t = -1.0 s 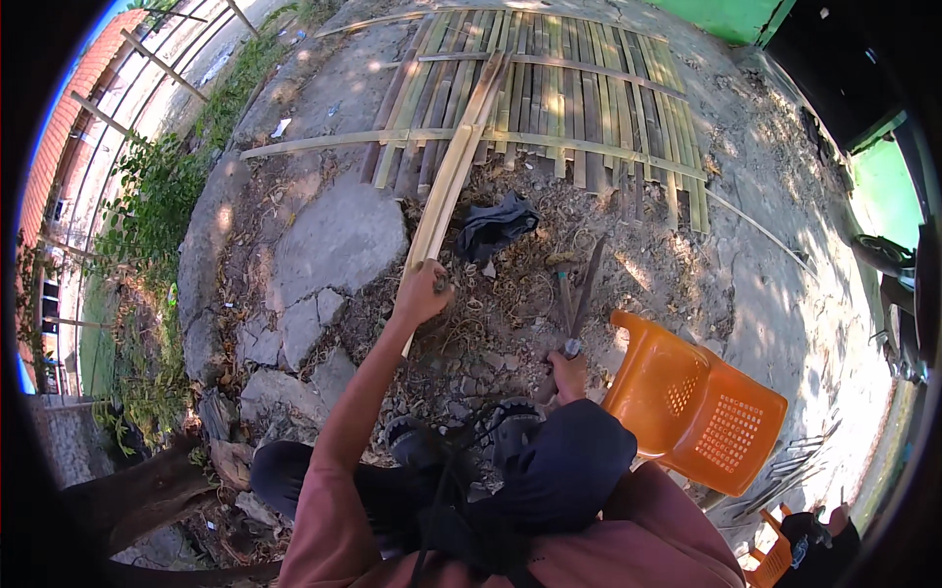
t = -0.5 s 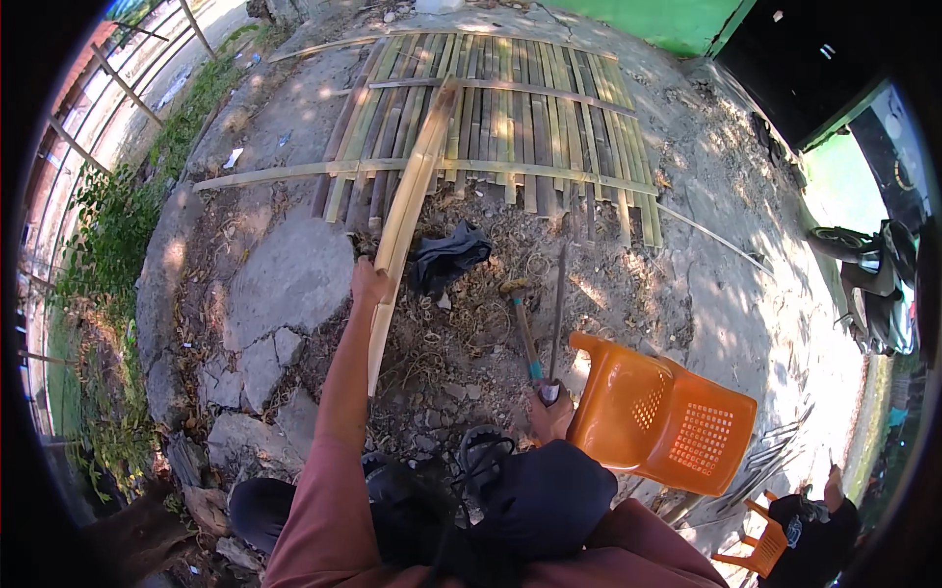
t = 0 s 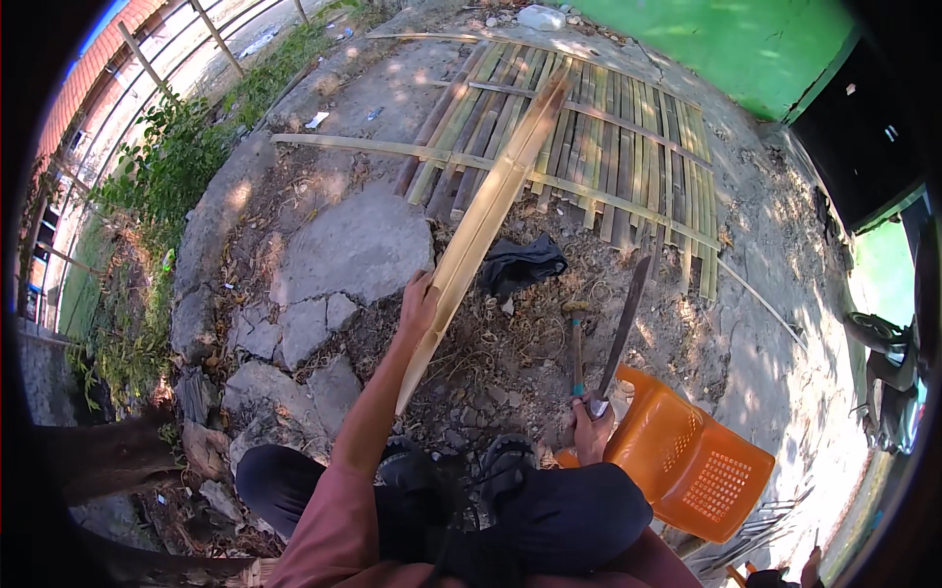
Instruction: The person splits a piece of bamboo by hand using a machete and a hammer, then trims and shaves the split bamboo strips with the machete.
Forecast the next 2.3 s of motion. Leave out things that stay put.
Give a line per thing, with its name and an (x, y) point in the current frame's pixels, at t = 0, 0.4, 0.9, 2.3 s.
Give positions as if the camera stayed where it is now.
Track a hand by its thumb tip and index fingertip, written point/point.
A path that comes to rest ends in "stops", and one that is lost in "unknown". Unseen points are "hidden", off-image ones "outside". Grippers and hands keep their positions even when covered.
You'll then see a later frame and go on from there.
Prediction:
machete: (620, 338) (639, 247) (627, 222) (695, 182)
wide split bamboo strip: (486, 210) (524, 188) (610, 147) (341, 260)
narrow split bamboo strip: (528, 204) (545, 196) hidden (667, 209)
left hand: (435, 284)/(431, 281) (476, 295)/(479, 282) (498, 306)/(505, 287) (185, 109)/(200, 133)
right hand: (580, 397)/(585, 398) (568, 305)/(586, 305) (565, 248)/(583, 236) (643, 231)/(658, 232)

